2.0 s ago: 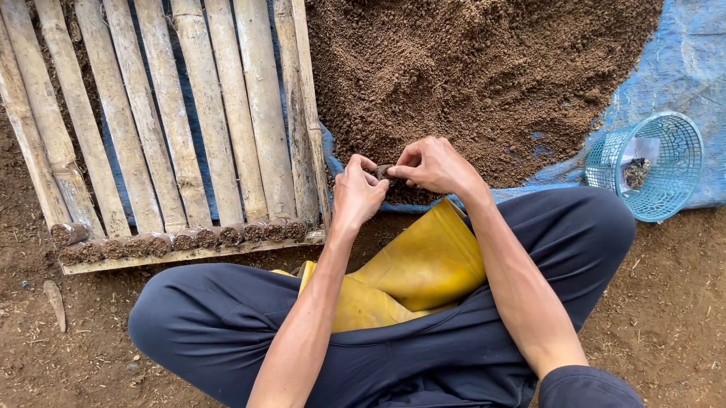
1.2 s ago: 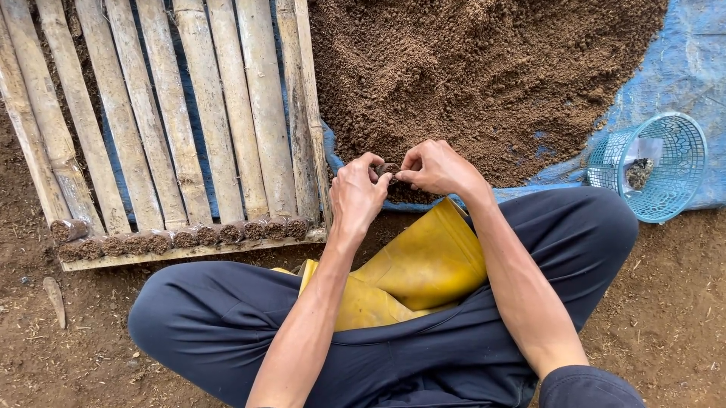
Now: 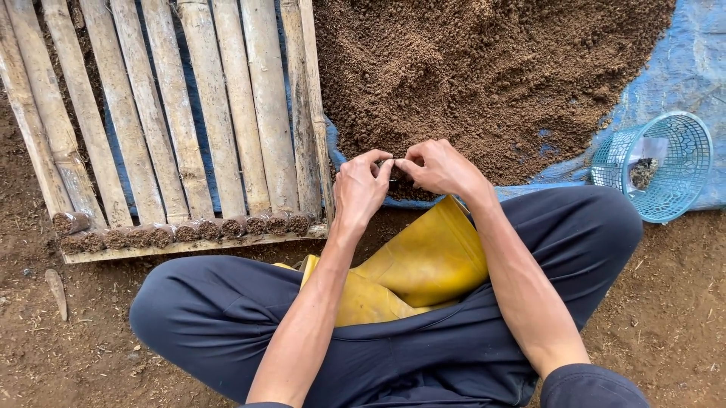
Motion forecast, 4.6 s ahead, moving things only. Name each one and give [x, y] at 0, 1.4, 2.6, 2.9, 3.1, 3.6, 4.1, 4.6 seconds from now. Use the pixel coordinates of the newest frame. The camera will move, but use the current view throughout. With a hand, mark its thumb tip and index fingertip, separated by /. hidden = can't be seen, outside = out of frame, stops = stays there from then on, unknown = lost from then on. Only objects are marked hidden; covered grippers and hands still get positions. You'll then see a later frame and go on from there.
left hand: [388, 165]/[392, 162] [387, 175]/[381, 162] [386, 165]/[380, 157] [378, 156]/[381, 152] [381, 157]/[381, 152] [389, 166]/[380, 152] [382, 164]/[377, 163] [378, 163]/[378, 164]
right hand: [407, 167]/[409, 176] [406, 172]/[410, 174] [405, 135]/[399, 127] [407, 155]/[396, 142] [399, 164]/[391, 149] [406, 157]/[404, 153] [399, 173]/[401, 176] [401, 172]/[402, 175]

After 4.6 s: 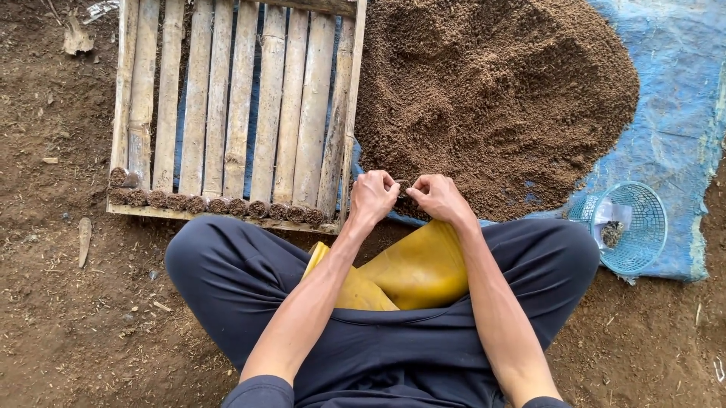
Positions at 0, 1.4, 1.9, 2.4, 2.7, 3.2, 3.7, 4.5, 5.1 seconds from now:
small soil-filled plastic bag: [402, 192] [146, 176] stops
left hand: [395, 189]/[395, 191] [132, 184]/[136, 184] [135, 190]/[139, 192] [137, 189]/[141, 191] [119, 182]/[124, 182] [119, 185]/[115, 177] [133, 178]/[139, 175] [117, 178]/[134, 177] [106, 178]/[125, 176]
right hand: [413, 196]/[413, 200] [150, 177]/[156, 180] [149, 179]/[156, 184] [157, 179]/[143, 171] [158, 179]/[140, 172] [154, 182]/[138, 171] [162, 185]/[143, 174] [165, 184]/[147, 175] [167, 174]/[153, 168]

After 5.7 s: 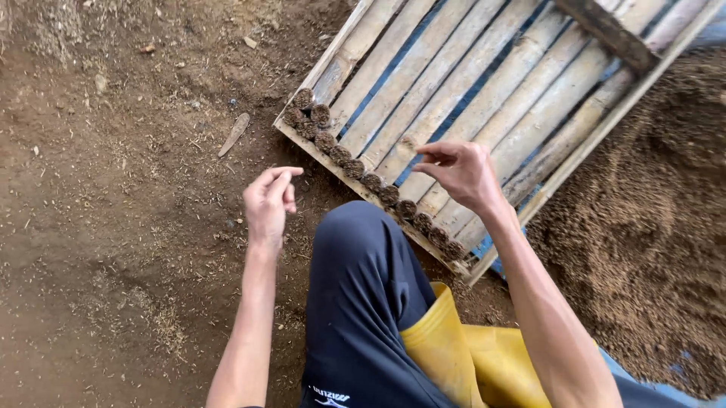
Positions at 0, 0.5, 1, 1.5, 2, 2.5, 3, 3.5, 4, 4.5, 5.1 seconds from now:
small clear plastic bag: hidden hidden hidden hidden hidden outside outside [708, 379] [671, 359] [661, 340] [664, 335]
left hand: [287, 173]/[300, 168] [562, 270]/[557, 278] [717, 364]/[681, 363] outside outside/[708, 405] outside outside [718, 384]/[715, 382] [676, 359]/[675, 360] [681, 348]/[653, 340] [687, 340]/[664, 338]
right hand: [418, 169]/[417, 151] [593, 277]/[602, 261] [714, 349]/[712, 341] outside outside outside outside [696, 377]/[693, 371] [670, 364]/[663, 366] [661, 341]/[655, 332] [655, 337]/[655, 328]

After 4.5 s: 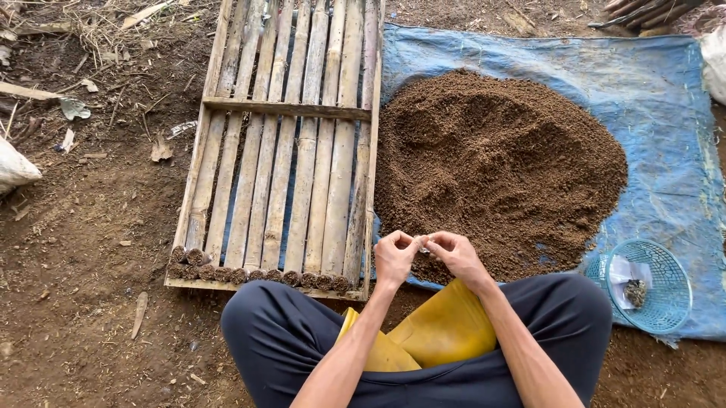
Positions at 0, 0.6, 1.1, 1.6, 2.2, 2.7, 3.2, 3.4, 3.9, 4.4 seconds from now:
left hand: [426, 240]/[418, 247] [424, 233]/[420, 241] [425, 243]/[420, 250] [412, 241]/[409, 251] [409, 250]/[408, 252] [411, 253]/[412, 250] [411, 252]/[412, 251] [410, 253]/[412, 252] [411, 250]/[412, 251] [410, 244]/[412, 246]
right hand: [423, 245]/[423, 243] [416, 244]/[418, 240] [428, 236]/[427, 236] [421, 247]/[422, 242] [423, 251]/[417, 246] [421, 251]/[418, 246] [428, 240]/[428, 226] [427, 245]/[427, 232] [419, 247]/[418, 242] [420, 250]/[419, 244]

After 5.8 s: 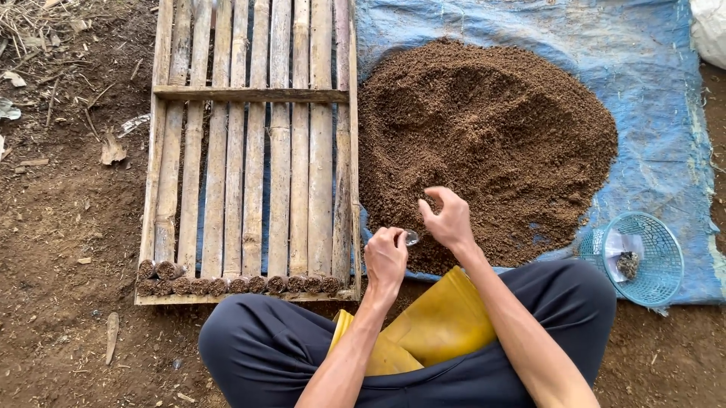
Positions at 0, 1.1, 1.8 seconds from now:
handful of brown soil: [433, 203] [437, 200] [418, 208]
right hand: [422, 203]/[425, 194] [442, 177]/[434, 186] [427, 179]/[425, 201]

